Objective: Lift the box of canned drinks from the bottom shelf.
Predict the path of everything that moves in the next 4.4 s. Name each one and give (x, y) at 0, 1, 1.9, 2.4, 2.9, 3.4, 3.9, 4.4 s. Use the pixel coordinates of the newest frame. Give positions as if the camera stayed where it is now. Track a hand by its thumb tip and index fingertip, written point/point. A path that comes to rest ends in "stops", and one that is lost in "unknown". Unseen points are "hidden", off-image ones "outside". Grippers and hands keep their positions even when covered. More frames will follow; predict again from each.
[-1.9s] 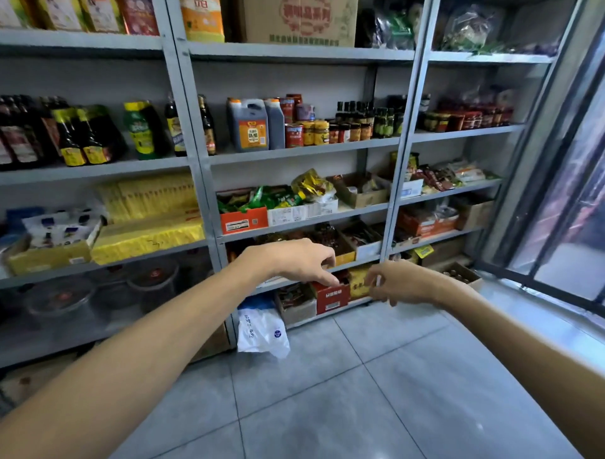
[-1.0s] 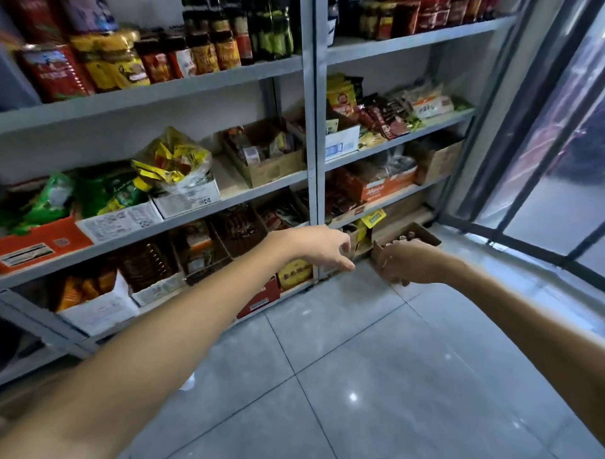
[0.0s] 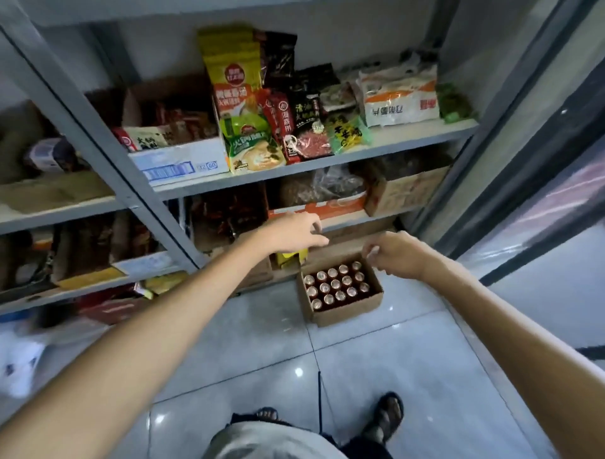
open cardboard box of cans: (340, 289) (340, 289) (336, 287) (339, 291) (316, 299) (170, 358) outside outside
red drink can: (364, 288) (364, 288) (363, 287) (364, 286) (341, 279) (210, 305) (2, 354) outside
red drink can: (352, 292) (352, 292) (350, 296) (354, 298) (334, 296) (203, 335) (0, 391) outside
red drink can: (340, 296) (340, 296) (338, 300) (343, 304) (325, 312) (195, 366) outside outside
red drink can: (329, 300) (329, 300) (327, 302) (332, 308) (317, 327) (181, 403) outside outside
left hand: (331, 240)/(320, 232) (344, 231)/(346, 231) unknown
right hand: (368, 255)/(363, 262) (391, 231)/(387, 233) (368, 274)/(371, 274) (370, 272)/(370, 274) (339, 262)/(339, 262) (200, 276)/(204, 275) outside outside

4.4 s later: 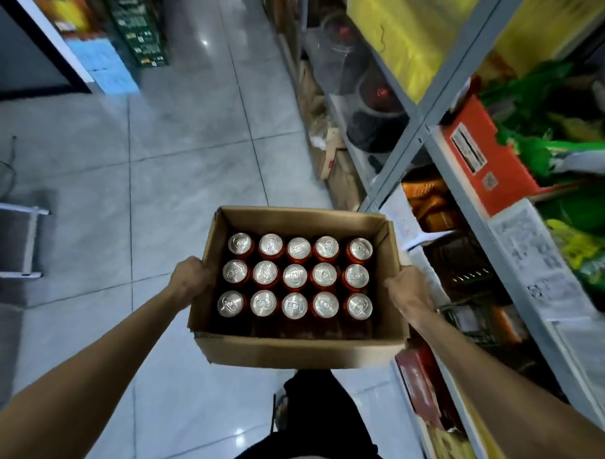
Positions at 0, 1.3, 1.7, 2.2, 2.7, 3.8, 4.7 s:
open cardboard box of cans: (299, 287) outside outside outside outside (246, 20) (262, 41)
red drink can: (358, 307) outside outside outside outside (239, 30) (258, 52)
red drink can: (325, 306) outside outside outside outside (240, 21) (256, 44)
red drink can: (295, 306) outside outside outside outside (239, 17) (255, 39)
red drink can: (263, 304) outside outside outside outside (239, 11) (253, 34)
left hand: (210, 277)/(205, 281) outside outside outside outside (243, 6)/(243, 5) (255, 25)/(255, 25)
right hand: (385, 282)/(387, 282) outside outside outside outside (244, 32)/(245, 31) (264, 54)/(265, 56)

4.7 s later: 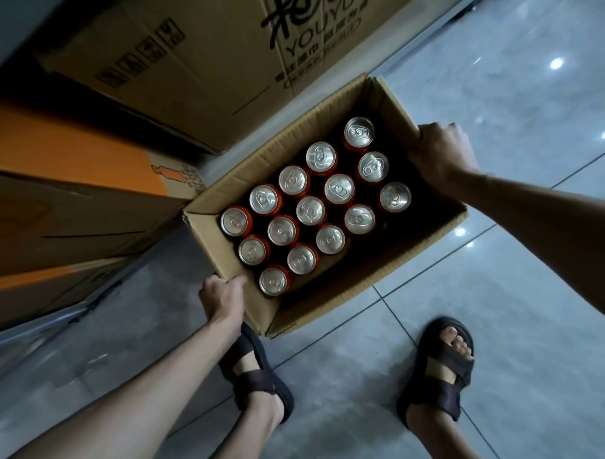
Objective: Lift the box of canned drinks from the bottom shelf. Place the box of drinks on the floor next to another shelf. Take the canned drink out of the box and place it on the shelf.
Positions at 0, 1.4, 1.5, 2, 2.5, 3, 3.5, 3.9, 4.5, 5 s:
open cardboard box of cans: (323, 208) (295, 241) stops
red drink can: (394, 198) (427, 187) (523, 139) hidden hidden hidden hidden hidden hidden hidden
left hand: (246, 276)/(237, 280) (252, 298)/(224, 250) (300, 320)/(256, 210) unknown
right hand: (419, 153)/(415, 149) (419, 214)/(466, 157) (471, 198)/outside unknown

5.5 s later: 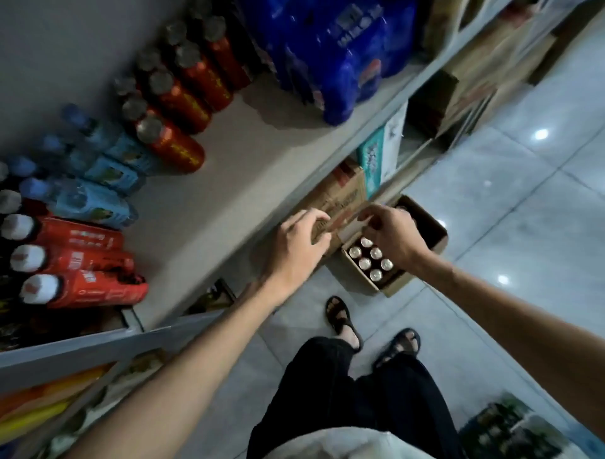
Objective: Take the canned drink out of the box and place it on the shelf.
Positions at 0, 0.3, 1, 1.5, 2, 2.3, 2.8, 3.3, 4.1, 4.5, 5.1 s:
red drink can: (411, 244) (411, 244) (404, 243) (408, 242) (414, 248) (421, 215) (275, 170) (224, 165) (197, 120) stops
left hand: (328, 236)/(327, 223) (370, 278)/(372, 276) (353, 263)/(354, 263) (356, 267)/(355, 264) (408, 271)/(400, 237) (417, 248)/(409, 215) (319, 217)/(277, 174) (254, 196)/(220, 170) (244, 232)/(191, 183) stops
right hand: (367, 233)/(359, 225) (414, 283)/(407, 280) (400, 243)/(414, 239) (409, 244)/(416, 238) (423, 241)/(421, 234) (439, 198)/(424, 182) (258, 167)/(276, 108) (210, 172)/(229, 134) (200, 140)/(199, 92) (201, 138)/(199, 101) (205, 136)/(201, 101)

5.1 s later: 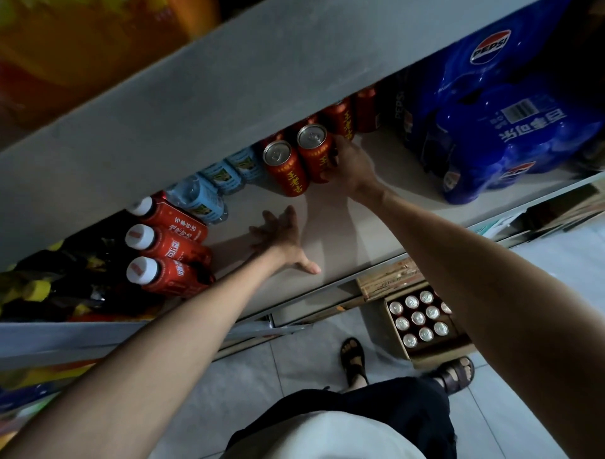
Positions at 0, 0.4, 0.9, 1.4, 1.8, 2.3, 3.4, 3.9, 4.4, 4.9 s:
red drink can: (441, 328) (441, 328) (441, 328) (441, 328) (439, 329) (449, 332) (504, 291) (382, 215) (357, 150) (356, 148)
left hand: (318, 272)/(287, 206) (323, 240)/(297, 209) (477, 320)/(478, 313) (428, 339)/(427, 337) (396, 323)/(389, 321) (402, 331)/(395, 321) (535, 356)/(488, 270) (400, 259)/(357, 212) (365, 257)/(317, 202) (354, 257)/(316, 203)
right hand: (320, 173)/(327, 140) (376, 213)/(376, 188) (499, 373)/(490, 358) (459, 366)/(456, 350) (443, 335)/(447, 325) (444, 340)/(458, 329) (525, 295)/(509, 242) (374, 221)/(393, 191) (347, 167)/(357, 128) (354, 169)/(367, 149)

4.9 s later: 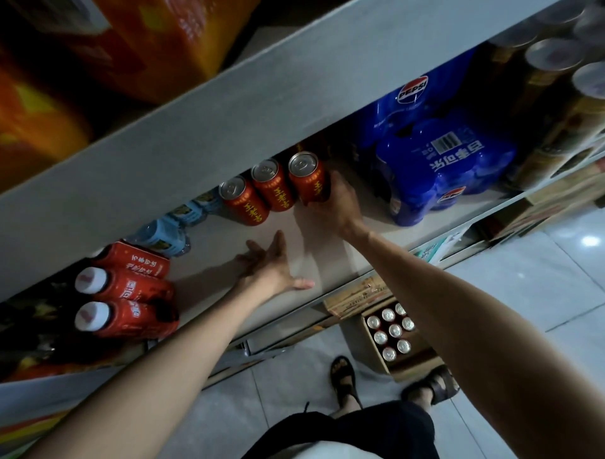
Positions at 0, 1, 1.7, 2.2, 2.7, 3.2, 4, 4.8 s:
red drink can: (404, 346) (404, 346) (404, 346) (404, 346) (399, 346) (425, 343) (416, 313) (341, 189)
left hand: (314, 282)/(276, 230) (314, 280)/(276, 231) (424, 339)/(420, 322) (394, 349)/(381, 336) (374, 337)/(370, 335) (417, 354)/(413, 317) (426, 361)/(414, 301) (323, 277)/(277, 223)
right hand: (308, 197)/(320, 177) (305, 186)/(319, 163) (462, 370)/(454, 361) (434, 360)/(434, 359) (395, 343)/(407, 340) (436, 337)/(437, 340) (437, 309)/(427, 261) (342, 193)/(343, 152)

